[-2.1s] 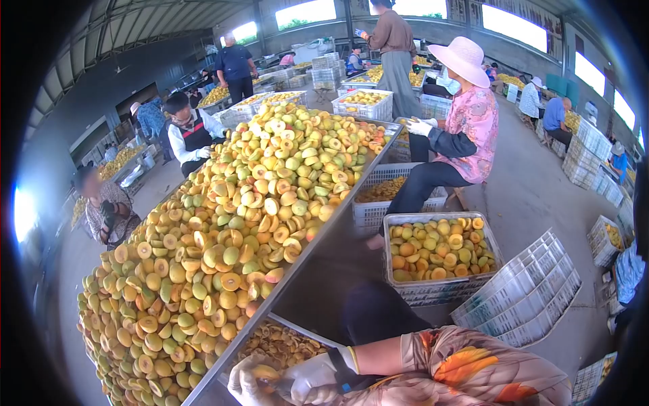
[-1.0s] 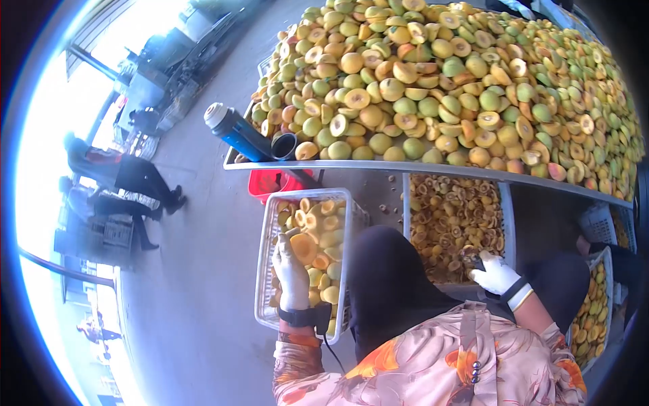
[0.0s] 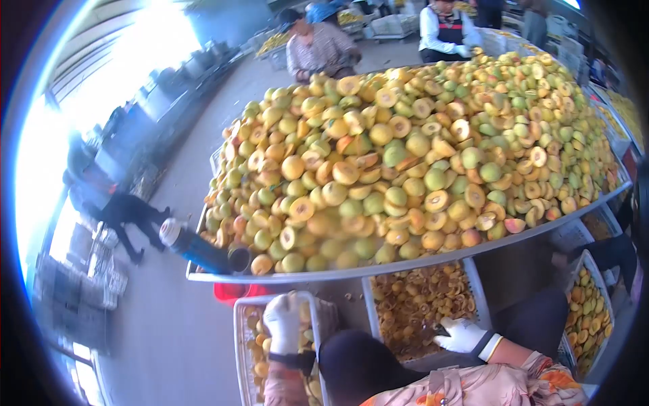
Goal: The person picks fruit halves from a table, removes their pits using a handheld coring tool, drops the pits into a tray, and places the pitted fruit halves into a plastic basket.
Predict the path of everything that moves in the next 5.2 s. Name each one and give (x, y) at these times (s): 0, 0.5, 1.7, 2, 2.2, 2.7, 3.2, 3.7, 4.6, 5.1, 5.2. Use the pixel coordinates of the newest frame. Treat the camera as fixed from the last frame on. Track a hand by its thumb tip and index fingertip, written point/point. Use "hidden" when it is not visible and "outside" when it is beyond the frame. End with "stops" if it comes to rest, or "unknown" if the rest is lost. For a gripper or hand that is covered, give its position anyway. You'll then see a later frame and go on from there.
metal coring tool: (439, 329) (449, 320) (447, 378) (456, 387) (459, 377) (462, 377) (457, 368) (451, 370) (434, 338) stops
yellow peach half: hidden (300, 207) (447, 370) (456, 377) (459, 368) (462, 366) (451, 350) (449, 348) hidden hidden hidden
left hand: (293, 295)/(291, 299) (314, 216)/(290, 202) (435, 374)/(438, 345) (444, 374)/(455, 357) (445, 366)/(455, 347) (449, 366)/(458, 339) (441, 348)/(447, 321) (445, 335)/(452, 325) (275, 309)/(266, 305) (321, 316)/(295, 309) (323, 319)/(296, 310)
right hand: (436, 340)/(443, 329) (447, 331)/(450, 326) (436, 391)/(442, 372) (445, 400)/(441, 385) (449, 389)/(444, 377) (459, 383)/(460, 371) (451, 383)/(440, 371) (450, 391)/(447, 387) (436, 354)/(439, 338) (432, 345)/(436, 334) (432, 346)/(437, 337)

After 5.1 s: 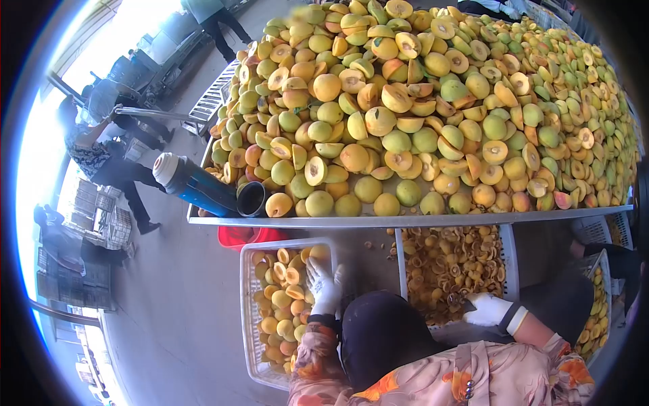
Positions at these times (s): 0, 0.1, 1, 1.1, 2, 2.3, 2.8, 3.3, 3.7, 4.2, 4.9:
metal coring tool: (463, 306) (464, 306) (481, 296) (484, 295) (507, 360) (510, 363) (511, 368) (500, 339) (516, 349) (517, 346) (481, 315)
yellow peach half: hidden hidden (343, 180) (358, 194) (522, 342) (524, 348) (523, 348) (523, 332) (525, 326) (524, 320) hidden
left hand: (343, 269)/(312, 258) (345, 272)/(313, 260) (334, 187)/(321, 171) (367, 203)/(357, 176) (527, 357)/(531, 322) (529, 371)/(533, 325) (526, 362)/(533, 332) (532, 336)/(537, 308) (535, 331)/(534, 302) (539, 320)/(536, 299) (316, 294)/(325, 284)
right hand: (465, 316)/(468, 303) (465, 317)/(470, 307) (480, 311)/(481, 294) (484, 310)/(484, 290) (497, 370)/(507, 350) (499, 374)/(507, 355) (497, 381)/(498, 361) (493, 352)/(487, 336) (506, 363)/(499, 351) (509, 371)/(498, 357) (489, 331)/(487, 316)

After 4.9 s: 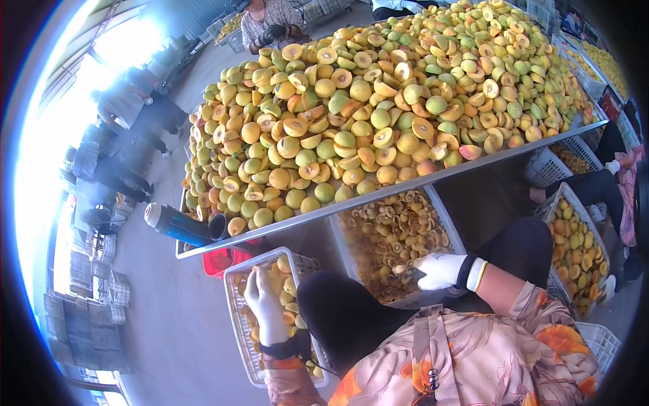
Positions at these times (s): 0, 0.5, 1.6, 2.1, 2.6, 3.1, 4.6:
metal coring tool: (411, 272) (420, 271) (413, 268) (388, 249) (404, 285) (412, 291) (396, 295)
orange-yellow peach half: hidden hidden (291, 126) (333, 226) (386, 263) (389, 280) (381, 274)
left hand: (257, 271)/(265, 266) (264, 299)/(255, 300) (298, 147)/(277, 126) (308, 216)/(327, 206) (362, 260)/(378, 242) (370, 275)/(379, 259) (355, 273)/(366, 252)
right hand: (421, 284)/(421, 273) (423, 278)/(427, 271) (418, 278)/(419, 269) (394, 267)/(396, 246) (395, 295)/(402, 280) (406, 303)/(415, 288) (397, 305)/(398, 290)

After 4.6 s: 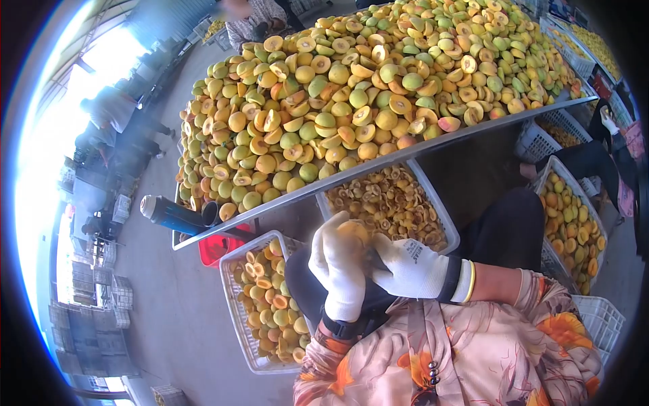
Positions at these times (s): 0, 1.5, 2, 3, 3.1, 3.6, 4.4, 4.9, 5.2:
metal coring tool: (374, 259) (399, 241) (391, 252) (393, 232) (388, 228) (390, 249) (391, 233) (393, 223) (395, 214)
orange-yellow peach half: (354, 234) (379, 219) (369, 227) (332, 234) (310, 242) (260, 337) hidden hidden hidden
left hand: (326, 231)/(340, 215) (344, 193)/(383, 194) (326, 205)/(374, 202) (292, 222)/(335, 210) (271, 234)/(310, 220) (279, 336)/(268, 331) (275, 277)/(269, 281) (278, 119)/(270, 108) (278, 120)/(256, 108)
right hand: (376, 269)/(376, 254) (413, 261)/(415, 266) (406, 272)/(410, 276) (400, 257)/(400, 258) (389, 251)/(392, 251) (391, 265)/(394, 259) (391, 247)/(393, 240) (392, 235)/(400, 230) (389, 227)/(392, 213)

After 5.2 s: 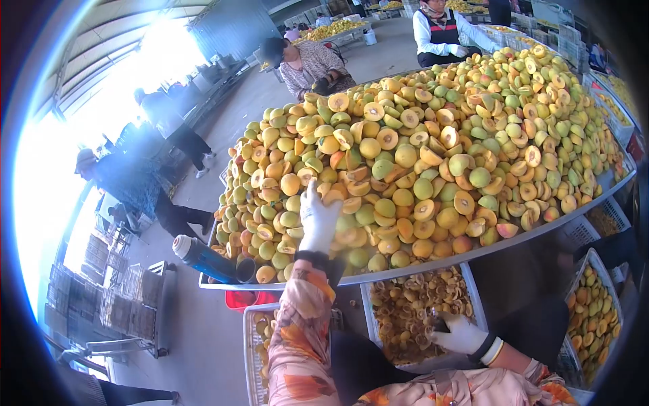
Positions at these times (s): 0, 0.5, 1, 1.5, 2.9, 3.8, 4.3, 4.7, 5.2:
metal coring tool: (438, 323) (415, 349) (414, 385) (413, 395) (411, 375) (434, 366) (425, 363) (423, 352) (441, 330)
yellow peach half: (332, 198) (385, 330) (399, 378) (400, 381) (395, 360) (429, 346) (420, 345) (315, 350) hidden
left hand: (337, 201)/(315, 182) (382, 324)/(385, 313) (384, 375)/(390, 355) (380, 375)/(392, 359) (369, 348)/(391, 337) (426, 336)/(434, 330) (414, 330)/(429, 327) (303, 333)/(313, 331) (388, 248)/(380, 229)
right hand: (430, 337)/(435, 320) (408, 363)/(414, 339) (411, 394)/(419, 379) outside/(398, 391) (406, 395)/(393, 374) (427, 392)/(427, 388) (424, 387)/(426, 384) (424, 376)/(427, 373) (445, 339)/(447, 333)

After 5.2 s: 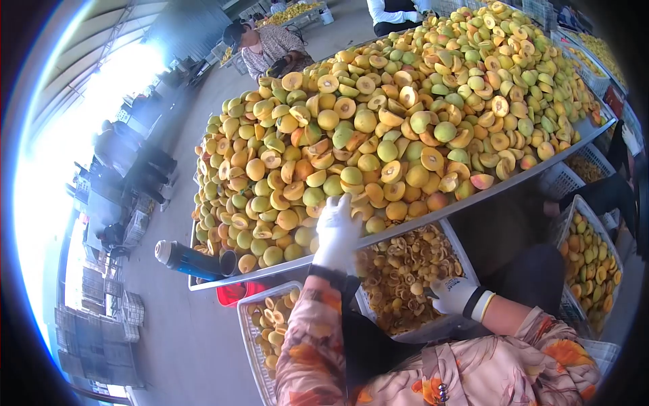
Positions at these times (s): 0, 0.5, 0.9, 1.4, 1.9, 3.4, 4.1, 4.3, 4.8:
metal coring tool: (430, 292) (434, 257) (418, 293) (413, 344) (412, 354) (430, 295) (430, 300) (436, 286) (437, 318)
yellow peach half: hidden (369, 245) (403, 303) (396, 335) (396, 335) hidden hidden hidden hidden
yellow peach half: hidden hidden hidden hidden hidden hidden (341, 214) (357, 230) (415, 304)
left hand: (359, 214)/(348, 197) (372, 260)/(367, 244) (400, 306)/(392, 279) (373, 337)/(382, 310) (374, 331)/(387, 307) (309, 208)/(296, 207) (351, 221)/(330, 206) (358, 228)/(357, 223) (398, 297)/(414, 274)
right hand: (435, 301)/(437, 294) (423, 275)/(427, 269) (410, 317)/(410, 293) (405, 358)/(409, 341) (404, 367)/(393, 347) (435, 303)/(437, 293) (436, 308)/(435, 298) (435, 303)/(437, 292) (433, 334)/(435, 313)

